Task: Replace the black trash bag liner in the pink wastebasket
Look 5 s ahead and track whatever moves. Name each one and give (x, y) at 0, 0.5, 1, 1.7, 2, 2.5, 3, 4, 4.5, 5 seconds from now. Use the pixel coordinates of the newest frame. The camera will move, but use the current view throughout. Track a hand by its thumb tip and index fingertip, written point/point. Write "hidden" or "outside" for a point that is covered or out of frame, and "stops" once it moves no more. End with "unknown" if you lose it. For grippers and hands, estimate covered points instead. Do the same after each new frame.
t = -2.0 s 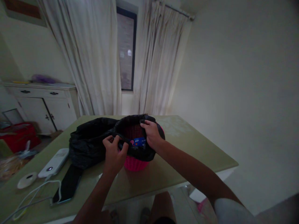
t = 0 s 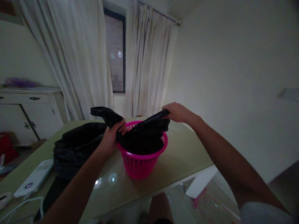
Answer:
filled black trash bag: (144, 137) (145, 138) (141, 141) (142, 142) (144, 143) (143, 141) (141, 142) (142, 141) (143, 132) (179, 109)
left hand: (127, 120)/(125, 125) (127, 117)/(137, 117) (136, 117)/(136, 124) (137, 125)/(141, 117) (144, 137)/(148, 123) (138, 129)/(140, 126) (136, 124)/(136, 124) (115, 124)/(109, 123) (145, 155)/(140, 157) (108, 143)/(109, 138)
right hand: (159, 120)/(163, 115) (152, 121)/(148, 114) (133, 131)/(132, 132) unknown

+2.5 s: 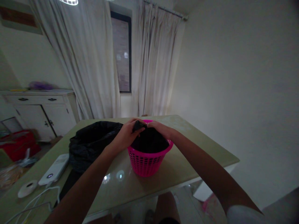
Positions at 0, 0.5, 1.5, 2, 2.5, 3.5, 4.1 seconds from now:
filled black trash bag: (149, 140) (148, 140) (149, 139) (150, 131) (186, 108) (178, 145) hidden
empty black trash bag: (93, 143) (93, 143) (93, 143) (93, 143) (93, 143) hidden (160, 132)
left hand: (144, 128)/(147, 125) (143, 123)/(142, 123) (122, 123)/(117, 122) (152, 154)/(147, 155) (116, 141)/(117, 136) unknown
right hand: (144, 128)/(143, 133) (144, 131)/(143, 128) (167, 133)/(161, 130) (154, 112)/(154, 110) (205, 101)/(209, 98) (166, 128)/(172, 114) (181, 137)/(180, 133)

